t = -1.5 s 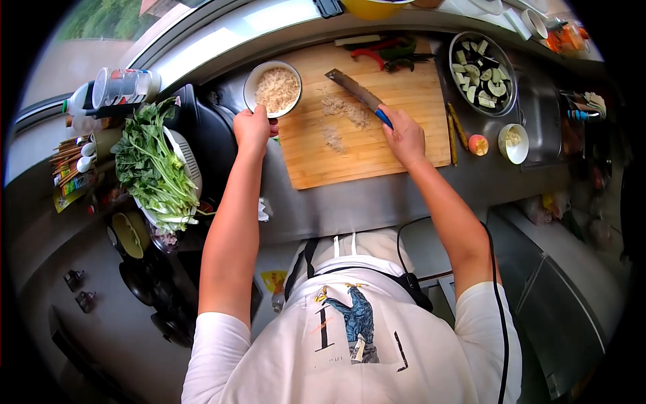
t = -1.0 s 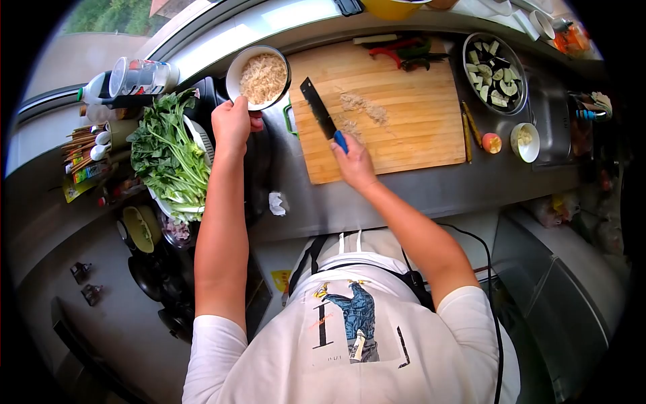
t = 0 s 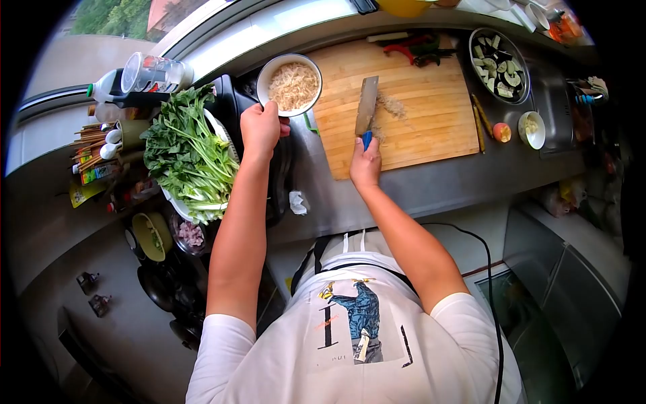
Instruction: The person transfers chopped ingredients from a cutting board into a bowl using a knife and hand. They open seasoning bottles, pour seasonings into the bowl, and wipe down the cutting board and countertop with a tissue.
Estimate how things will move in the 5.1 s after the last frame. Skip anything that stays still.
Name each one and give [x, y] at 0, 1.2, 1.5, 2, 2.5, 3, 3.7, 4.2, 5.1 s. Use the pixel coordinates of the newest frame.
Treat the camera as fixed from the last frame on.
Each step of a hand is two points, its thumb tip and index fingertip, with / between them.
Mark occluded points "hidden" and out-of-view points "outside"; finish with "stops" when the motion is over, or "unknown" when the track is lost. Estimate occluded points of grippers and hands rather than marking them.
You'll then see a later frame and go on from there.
white bowl of dried shrimp: [290, 85] [333, 78] stops
cleaver with blue handle: [366, 111] [417, 120] [438, 109] [462, 118] [439, 127] [410, 122] [378, 117] [415, 131] [396, 114]
pile of chopped dried shrimp: [386, 108] [377, 114] [377, 114] [377, 114] [377, 114] [377, 114] [373, 112] [374, 108] [379, 103]
left hand: [272, 102]/[280, 110] [316, 89]/[322, 99] [315, 100]/[324, 111] [340, 155]/[339, 153] [344, 161]/[343, 158] [340, 167]/[339, 163] [355, 169]/[348, 159] [380, 133]/[370, 125] [378, 113]/[368, 98]
right hand: [357, 138]/[364, 139] [419, 146]/[425, 136] [438, 138]/[445, 132] [456, 147]/[463, 145] [429, 155]/[435, 151] [398, 150]/[405, 151] [379, 150]/[387, 147] [423, 158]/[418, 168] [410, 134]/[419, 136]

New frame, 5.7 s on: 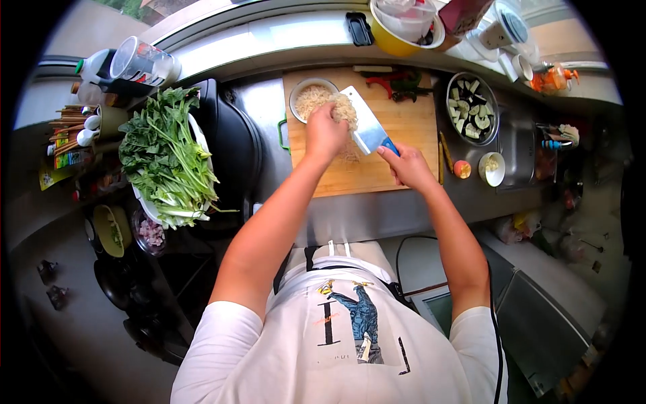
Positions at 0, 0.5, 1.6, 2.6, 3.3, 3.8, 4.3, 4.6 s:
cleaver with blue handle: [365, 123] [343, 107] [365, 111] [365, 111] [351, 139] [384, 137] [335, 170] [357, 159]
pile of chopped dried shrimp: [342, 109] [319, 100] hidden hidden hidden hidden hidden hidden
left hand: [343, 120]/[333, 102] [311, 105]/[311, 99] [316, 98]/[317, 94] [314, 96]/[317, 90] [325, 98]/[328, 95] [332, 99]/[333, 95] [335, 95]/[331, 94] [321, 104]/[325, 96]
right hand: [379, 148]/[387, 161] [357, 120]/[374, 134] [389, 136]/[396, 137] [404, 118]/[390, 108] [390, 139]/[376, 132] [406, 169]/[403, 152] [355, 196]/[353, 182] [372, 190]/[373, 177]

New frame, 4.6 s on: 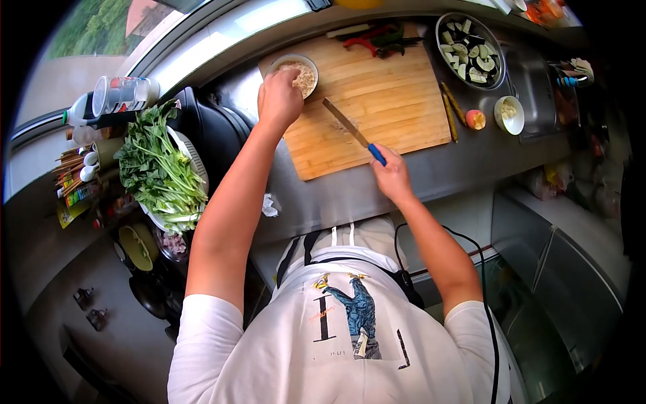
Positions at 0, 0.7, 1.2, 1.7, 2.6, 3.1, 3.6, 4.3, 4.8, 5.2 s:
cleaver with blue handle: [351, 128] [385, 76] [360, 106] [358, 125] [355, 134] [310, 82] [306, 74] [354, 81] [347, 142] [364, 145]
left hand: [295, 80]/[297, 70] [318, 132]/[317, 129] [318, 153]/[316, 147] [341, 143]/[320, 118] [339, 129]/[339, 118] [299, 85]/[295, 76] [291, 71]/[287, 70] [281, 82]/[282, 76] [299, 139]/[299, 133] [337, 148]/[322, 128]
right hand: [375, 159]/[373, 145] [400, 104]/[399, 91] [399, 126]/[389, 112] [378, 158]/[379, 142] [359, 163]/[363, 173] [326, 119]/[337, 128] [320, 107]/[327, 120] [362, 120]/[368, 130] [373, 165]/[376, 157] [373, 172]/[375, 184]

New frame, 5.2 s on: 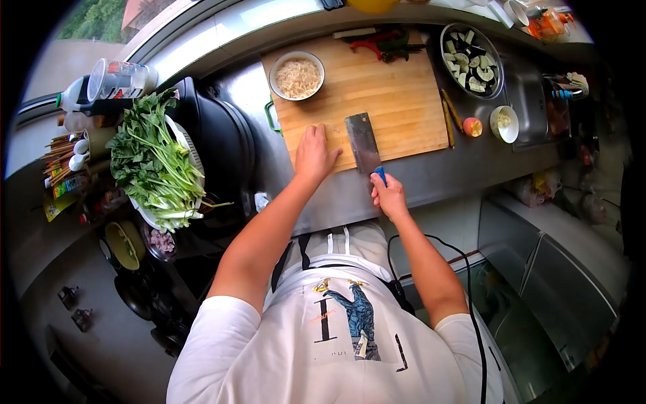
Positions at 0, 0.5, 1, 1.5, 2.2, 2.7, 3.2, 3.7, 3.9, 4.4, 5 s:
white bowl of dried shrimp: [297, 76] [297, 76] [297, 76] [297, 76] [297, 76] [299, 77] [313, 144] [301, 205] [297, 206] [290, 208] [290, 208]
cleaver with blue handle: [364, 146] [359, 143] [343, 145] [334, 92] [331, 83] [370, 89] [382, 116] [316, 119] [314, 124] [323, 131] [354, 129]
left hand: [337, 148]/[324, 128] [333, 136]/[322, 127] [324, 131]/[323, 128] [300, 79]/[301, 76] [313, 79]/[308, 77] [285, 91]/[289, 98] [293, 156]/[295, 163] [283, 217]/[285, 219] [281, 221]/[283, 221] [274, 198]/[267, 188] [272, 117]/[275, 112]
right hand: [372, 174]/[373, 186] [364, 171]/[367, 184] [351, 172]/[357, 185] [347, 134]/[357, 145] [347, 115]/[348, 130] [378, 128]/[384, 140] [392, 146]/[395, 155] [333, 150]/[335, 155] [328, 155]/[333, 162] [339, 161]/[342, 167] [367, 159]/[368, 165]

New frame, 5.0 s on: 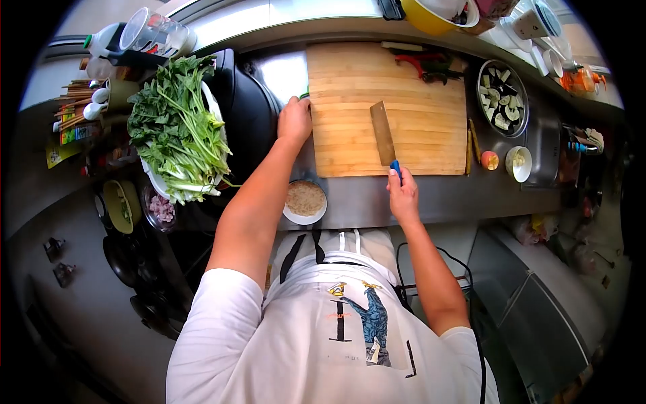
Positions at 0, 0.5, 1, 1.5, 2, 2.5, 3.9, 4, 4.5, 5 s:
cleaver with blue handle: [384, 138] [385, 137] [380, 134] [355, 139] [370, 136] [389, 137] [313, 129] stops
left hand: [305, 108]/[308, 104] [306, 107]/[308, 106] [305, 185]/[304, 184] [305, 197]/[302, 198] [308, 104]/[308, 105] [304, 105]/[305, 106] [300, 177]/[299, 174] [297, 180]/[296, 176] [290, 185]/[289, 180] [289, 185]/[288, 181]
right hand: [391, 170]/[389, 176] [394, 167]/[394, 175] [390, 168]/[390, 176] [371, 172]/[373, 176] [383, 169]/[383, 178] [398, 169]/[397, 179] [322, 154]/[329, 157] stops

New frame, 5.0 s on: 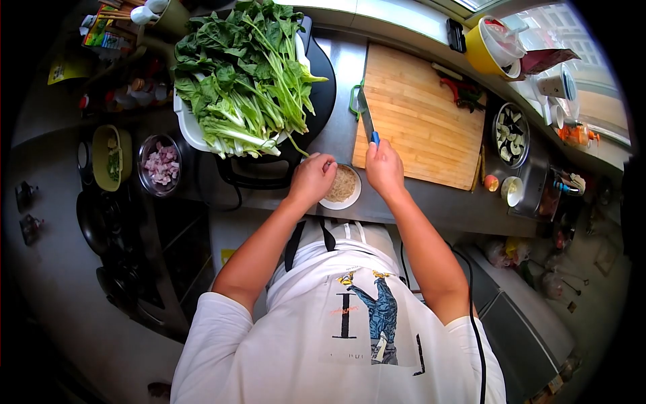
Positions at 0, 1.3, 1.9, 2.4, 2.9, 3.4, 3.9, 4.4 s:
cleaver with blue handle: [366, 116] [367, 97] [365, 95] [380, 96] [459, 137] [449, 161] [420, 157] [393, 171]
left hand: [335, 165]/[332, 161] [328, 171]/[325, 168] [329, 173]/[326, 169] [329, 173]/[326, 171] [363, 179]/[361, 178] [407, 173]/[400, 172] [394, 208]/[389, 206] [358, 219]/[354, 217]
right hand: [372, 143]/[376, 149] [389, 80]/[390, 93] [389, 72]/[389, 84] [404, 76]/[409, 87] [471, 164]/[477, 161] [452, 185]/[445, 188] [425, 181]/[425, 186] [396, 195]/[400, 199]

